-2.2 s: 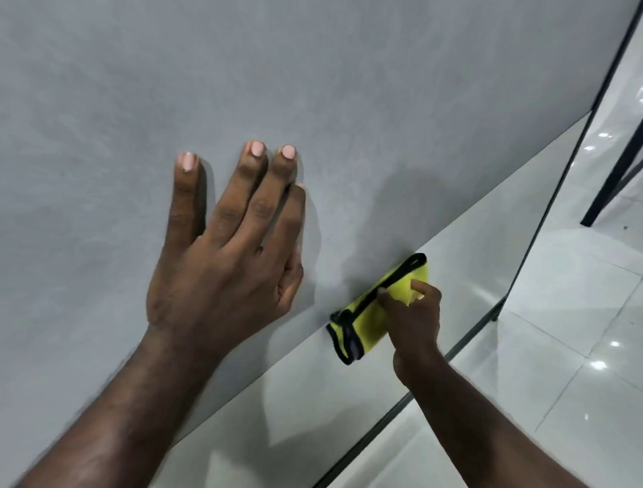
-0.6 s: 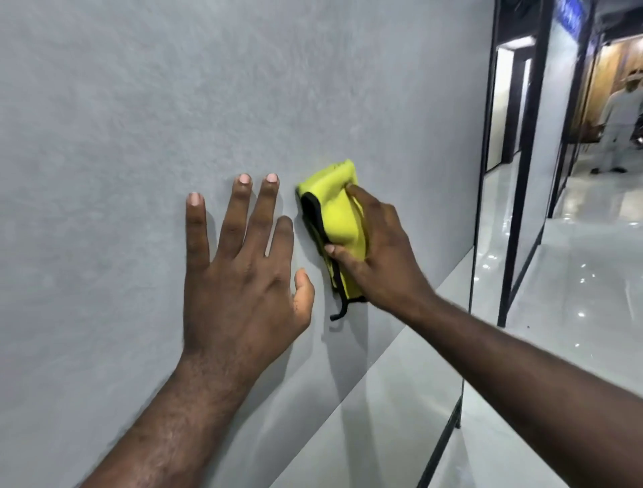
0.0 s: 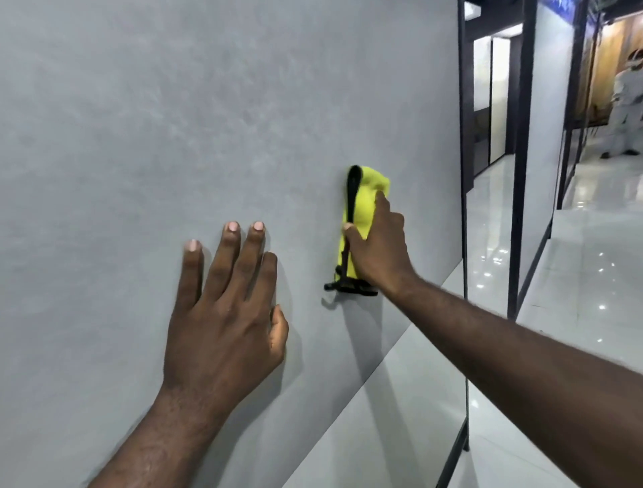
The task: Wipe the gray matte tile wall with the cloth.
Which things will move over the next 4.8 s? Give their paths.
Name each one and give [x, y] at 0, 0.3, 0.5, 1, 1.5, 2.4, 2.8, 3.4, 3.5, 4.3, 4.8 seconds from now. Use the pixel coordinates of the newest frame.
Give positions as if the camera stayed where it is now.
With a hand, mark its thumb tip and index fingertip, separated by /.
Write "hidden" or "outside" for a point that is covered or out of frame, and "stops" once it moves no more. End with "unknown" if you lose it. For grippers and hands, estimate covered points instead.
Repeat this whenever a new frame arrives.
yellow cloth with black trim: [362, 229] [404, 232] [388, 291] [404, 344] [410, 250] [440, 282] [444, 275] [441, 280] [446, 279] [446, 299] [459, 275]
left hand: [263, 298]/[255, 251] [321, 284]/[319, 237] [331, 299]/[337, 252] [342, 297]/[341, 259] [380, 254]/[372, 226] [415, 260]/[418, 229] [414, 261]/[415, 229] [418, 267]/[422, 233] [419, 267]/[423, 234] [419, 262]/[420, 234] [436, 256]/[438, 230]
right hand: [338, 224]/[367, 183] [388, 229]/[414, 203] [378, 296]/[401, 265] [395, 325]/[412, 312] [406, 255]/[425, 231] [436, 283]/[452, 271] [442, 270]/[456, 263] [436, 278]/[452, 263] [438, 275]/[454, 267] [440, 282]/[451, 286] [456, 266]/[466, 263]

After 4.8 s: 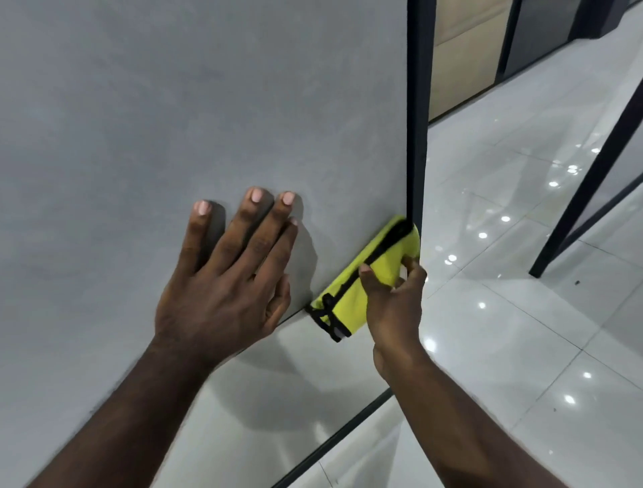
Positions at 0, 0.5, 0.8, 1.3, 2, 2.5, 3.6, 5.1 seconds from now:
yellow cloth with black trim: [366, 278] [386, 253] [379, 239] outside hidden hidden hidden outside
left hand: [275, 264]/[277, 210] [275, 266]/[276, 214] [267, 270]/[274, 211] outside unknown
right hand: [361, 263]/[400, 250] [374, 249]/[416, 246] [366, 229]/[415, 206] outside unknown

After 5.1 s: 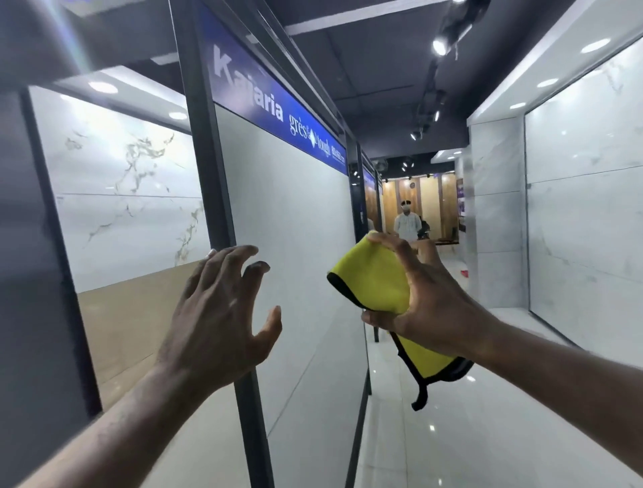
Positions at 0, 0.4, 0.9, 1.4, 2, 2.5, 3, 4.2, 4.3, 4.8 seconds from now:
yellow cloth with black trim: [397, 307] [337, 229] [266, 161] [245, 133] [251, 136] [254, 149] [245, 149] [250, 147] [246, 149] [257, 153]
left hand: [271, 311]/[256, 273] [257, 235]/[245, 210] [228, 152]/[208, 123] [212, 124]/[201, 104] [223, 127]/[214, 96] [215, 127]/[214, 98] [210, 124]/[187, 103] [228, 125]/[193, 110] [238, 127]/[197, 112] [220, 129]/[193, 115]
right hand: [363, 316]/[374, 232] [316, 236]/[325, 184] [252, 151]/[262, 114] [243, 116]/[230, 95] [246, 123]/[247, 93] [248, 135]/[249, 108] [238, 132]/[243, 105] [242, 128]/[251, 103] [237, 137]/[240, 106] [249, 143]/[251, 114]

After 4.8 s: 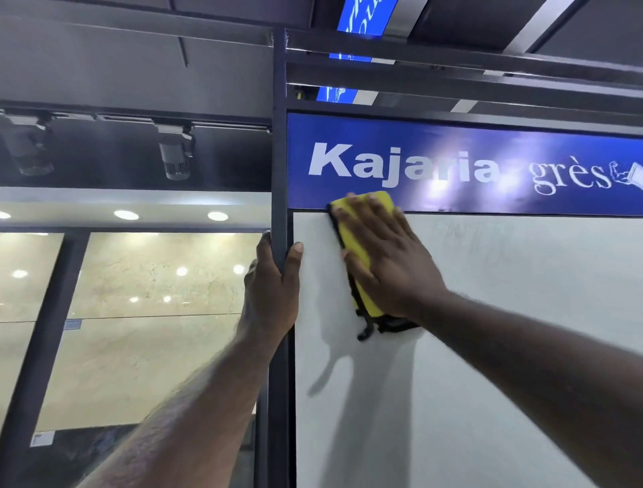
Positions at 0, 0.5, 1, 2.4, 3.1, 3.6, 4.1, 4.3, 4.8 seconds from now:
yellow cloth with black trim: [375, 262] [358, 272] [368, 266] [511, 265] [580, 266] [584, 294] [610, 275] [621, 263] outside
left hand: [295, 244]/[278, 236] [281, 244]/[280, 234] [282, 245]/[281, 237] [450, 241]/[433, 204] [463, 256]/[435, 215] [476, 267]/[451, 222] [517, 276]/[482, 227] [540, 265]/[497, 220] [624, 262]/[584, 221]
right hand: [351, 249]/[347, 205] [344, 249]/[350, 205] [347, 246]/[352, 202] [489, 257]/[488, 212] [547, 263]/[546, 219] [562, 304]/[545, 258] [593, 265]/[588, 221] [594, 263]/[593, 219] outside

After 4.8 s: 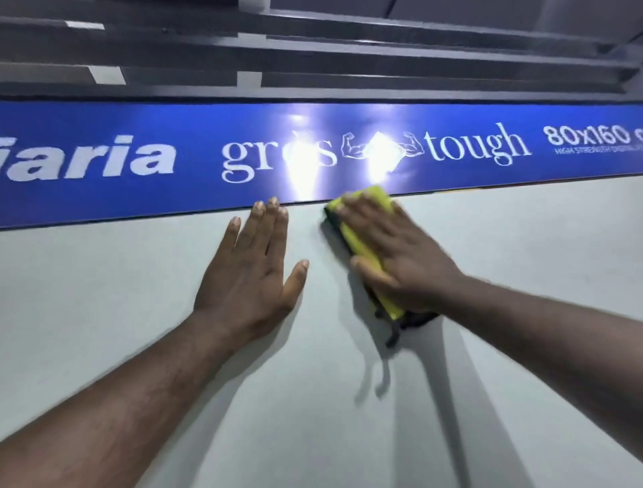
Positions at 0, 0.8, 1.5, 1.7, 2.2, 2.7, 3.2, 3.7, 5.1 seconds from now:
yellow cloth with black trim: [380, 257] [441, 243] [441, 265] [460, 247] [496, 238] [542, 245] [579, 226] [598, 213] outside
left hand: [299, 260]/[277, 209] [343, 259]/[320, 208] [340, 258]/[315, 211] [340, 259]/[315, 211] [353, 259]/[321, 212] [488, 225]/[446, 179] [493, 233]/[452, 192] [487, 233]/[448, 195] [605, 212]/[559, 175]
right hand: [360, 253]/[350, 202] [418, 249]/[399, 205] [425, 277]/[408, 231] [445, 239]/[443, 194] [465, 229]/[471, 182] [527, 248]/[516, 206] [556, 228]/[545, 187] [566, 206]/[570, 170] [638, 223]/[628, 185]

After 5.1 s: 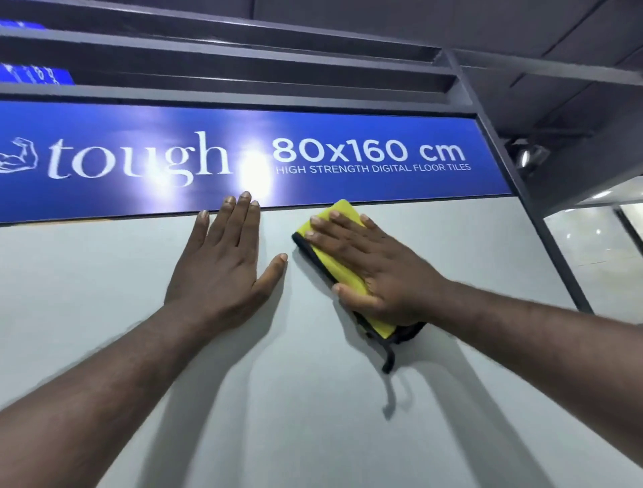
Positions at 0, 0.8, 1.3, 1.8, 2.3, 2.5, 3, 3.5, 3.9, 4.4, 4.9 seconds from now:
yellow cloth with black trim: [357, 271] [404, 287] [431, 264] [488, 244] [518, 238] [532, 244] [548, 270] [547, 266] [562, 291] [553, 275] [521, 263]
left hand: [278, 255]/[249, 202] [289, 260]/[250, 207] [287, 261]/[250, 207] [365, 261]/[325, 207] [438, 258]/[404, 210] [438, 260]/[404, 213] [439, 260]/[406, 211] [439, 261]/[404, 213] [438, 268]/[402, 218] [438, 272]/[402, 223] [441, 274]/[405, 223]
right hand: [346, 269]/[330, 216] [391, 287]/[372, 237] [406, 256]/[399, 209] [444, 234]/[450, 193] [481, 231]/[480, 191] [499, 236]/[496, 197] [515, 253]/[515, 214] [515, 255]/[517, 216] [531, 280]/[531, 238] [515, 259]/[520, 222] [489, 248]/[494, 211]

